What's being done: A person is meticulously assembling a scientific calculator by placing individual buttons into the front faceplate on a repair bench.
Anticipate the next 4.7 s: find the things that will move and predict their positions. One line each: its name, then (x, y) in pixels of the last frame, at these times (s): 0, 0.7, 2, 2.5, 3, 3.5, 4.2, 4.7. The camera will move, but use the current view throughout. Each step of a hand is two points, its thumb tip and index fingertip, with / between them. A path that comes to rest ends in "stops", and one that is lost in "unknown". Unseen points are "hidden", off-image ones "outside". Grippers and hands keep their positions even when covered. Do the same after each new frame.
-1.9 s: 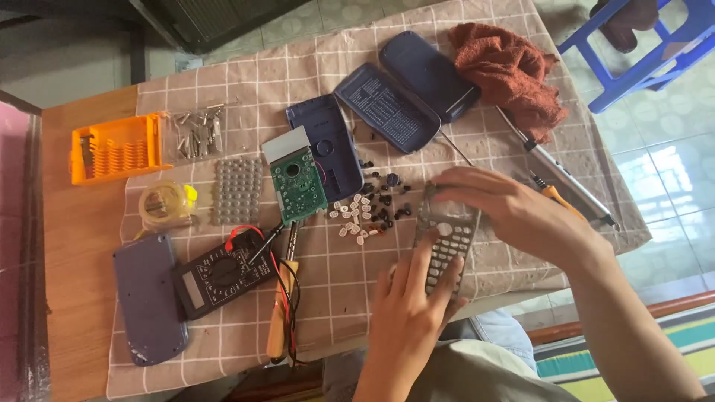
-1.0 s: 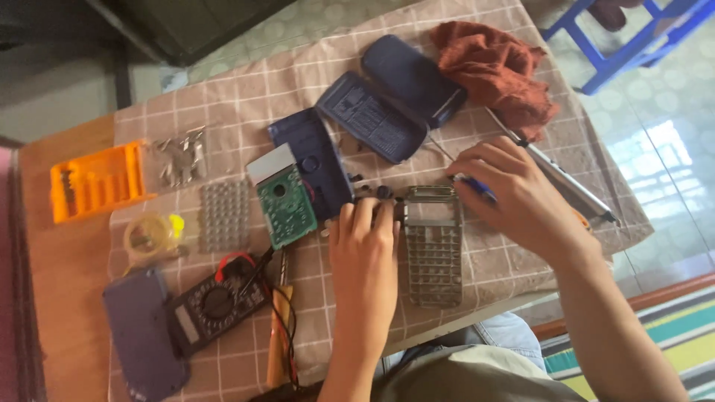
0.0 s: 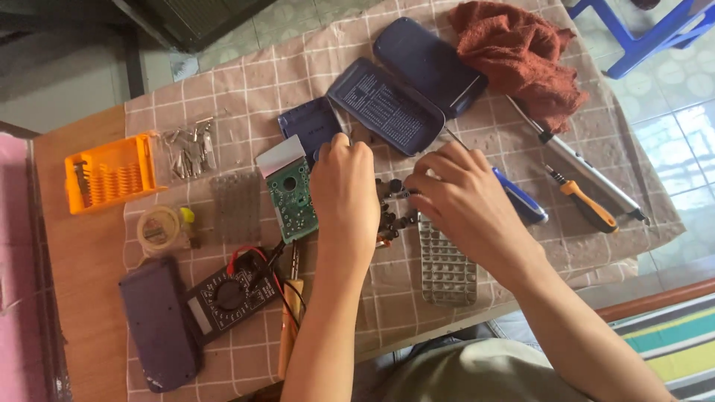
round blue navigation button: (394, 185) (394, 185) hidden (450, 235) stops
small dark calculator button: hidden hidden hidden hidden (450, 270) (459, 286) (480, 292) (490, 250)
left hand: (347, 176)/(361, 177) (355, 159)/(353, 154) (350, 137)/(358, 145) (428, 267)/(422, 249) (450, 281)/(441, 268) (463, 297)/(451, 286) (484, 297)/(475, 298) (432, 245)/(435, 239)
right hand: (411, 202)/(411, 188) (405, 213)/(410, 199) (447, 228)/(438, 221) (458, 246)/(453, 238) (463, 292)/(459, 268) (471, 290)/(465, 278) (488, 296)/(485, 285) (496, 257)/(493, 248)

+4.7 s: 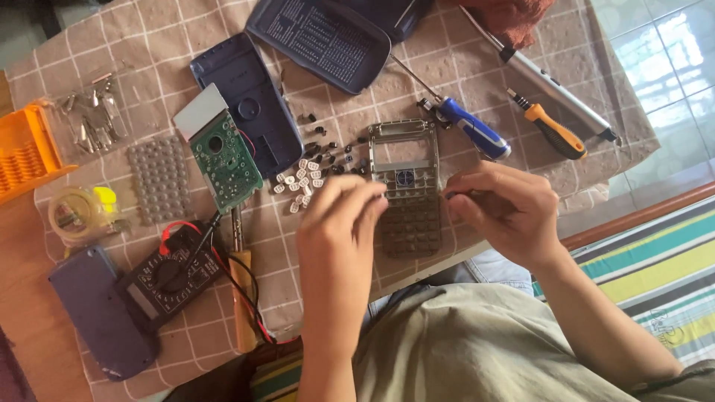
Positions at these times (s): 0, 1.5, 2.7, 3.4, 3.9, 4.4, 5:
left hand: (382, 198)/(384, 191) (367, 179)/(363, 184) (365, 174)/(370, 180) (371, 169)/(390, 156) (377, 167)/(391, 161) (374, 169)/(390, 164) (374, 181)/(382, 163)

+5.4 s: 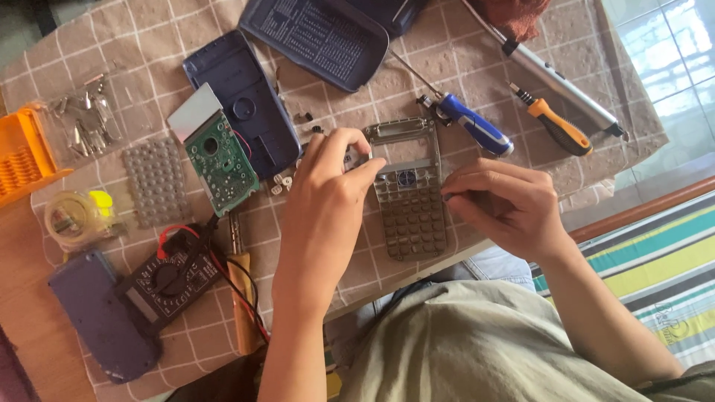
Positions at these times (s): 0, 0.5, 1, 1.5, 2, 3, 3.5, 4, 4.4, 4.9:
small dark calculator button: hidden hidden hidden hidden (358, 174) (387, 178) (399, 180) stops
left hand: (363, 174)/(374, 156) (381, 172)/(371, 178) (373, 175)/(368, 179) (363, 180)/(371, 169) (357, 178)/(357, 164) (376, 169)/(380, 158) (404, 183)/(397, 181) (397, 178)/(402, 175) (387, 174)/(395, 168) (400, 189)/(386, 187)

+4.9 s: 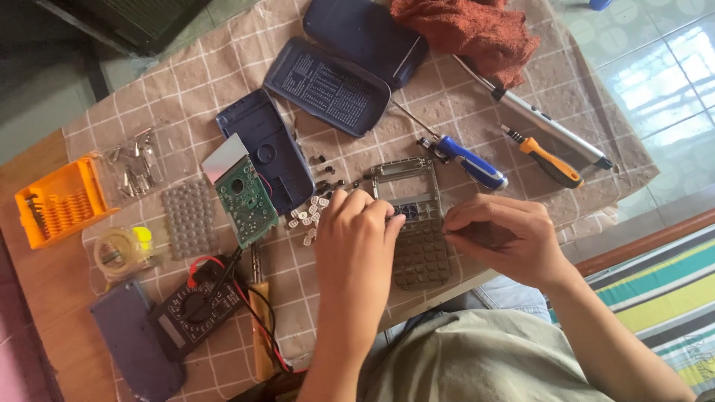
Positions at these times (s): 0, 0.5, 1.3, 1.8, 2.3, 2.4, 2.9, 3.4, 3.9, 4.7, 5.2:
left hand: (402, 220)/(389, 218) (399, 216)/(390, 212) (397, 222)/(389, 209) (402, 225)/(392, 216) (379, 213)/(378, 200) (362, 209)/(359, 195) (368, 203)/(365, 205) (363, 203)/(361, 203) (374, 201)/(369, 198) (368, 252)/(387, 229) (371, 257)/(378, 247)
right hand: (449, 238)/(447, 228) (447, 239)/(447, 231) (448, 237)/(453, 231) (447, 238)/(452, 232) (447, 238)/(444, 225) (448, 236)/(444, 223) (442, 239)/(445, 224) (452, 238)/(456, 227) (452, 238)/(460, 229) (454, 234)/(454, 226) (437, 216)/(430, 209)

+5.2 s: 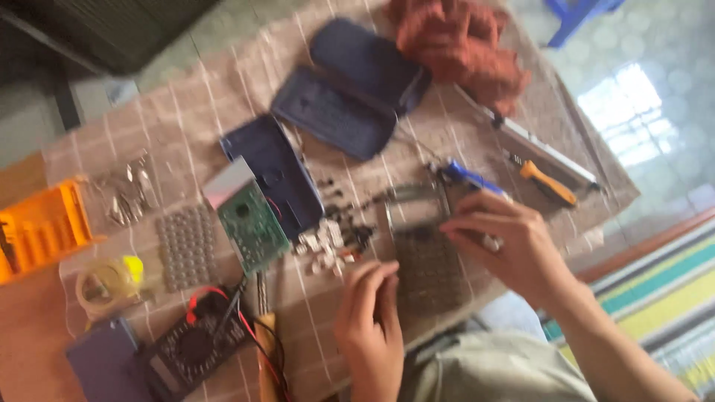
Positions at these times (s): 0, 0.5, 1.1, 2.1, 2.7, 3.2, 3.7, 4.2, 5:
small dark calculator button: hidden hidden hidden hidden hidden hidden (442, 294) (458, 292) (451, 290)
left hand: (390, 280)/(395, 270) (391, 282)/(393, 271) (392, 282)/(398, 273) (395, 279)/(400, 270) (401, 280)/(405, 269) (411, 285)/(412, 277) (436, 296)/(434, 291) (451, 295)/(454, 287) (441, 290)/(443, 288)
right hand: (449, 237)/(442, 230) (436, 236)/(430, 224) (441, 226)/(431, 218) (437, 237)/(433, 231) (438, 246)/(435, 234) (450, 271)/(442, 260) (447, 300)/(442, 294) (460, 299)/(457, 285) (459, 296)/(455, 287)

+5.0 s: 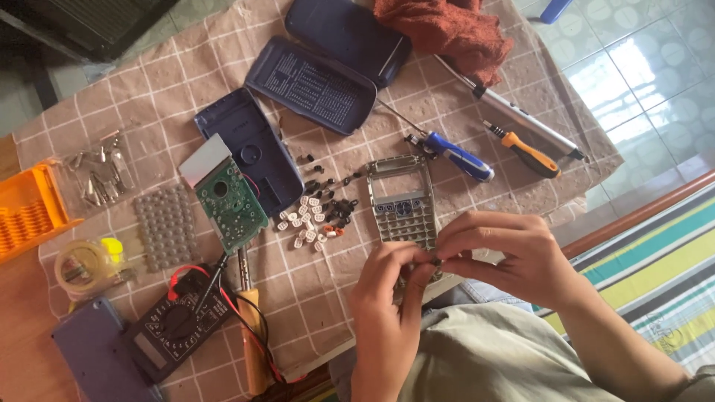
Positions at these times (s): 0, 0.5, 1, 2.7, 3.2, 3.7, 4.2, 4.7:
small dark calculator button: (436, 261) (437, 229) (438, 203) (421, 214) (421, 214) (421, 214) hidden hidden
left hand: (426, 261)/(429, 260) (415, 259)/(411, 242) (391, 253)/(394, 246) (402, 261)/(403, 253) (360, 225)/(355, 217) (339, 251)/(334, 249) (316, 272)/(309, 244) (314, 264)/(311, 242)
right hand: (445, 267)/(441, 258) (446, 232)/(445, 227) (446, 208)/(440, 203) (608, 388)/(604, 387) unknown

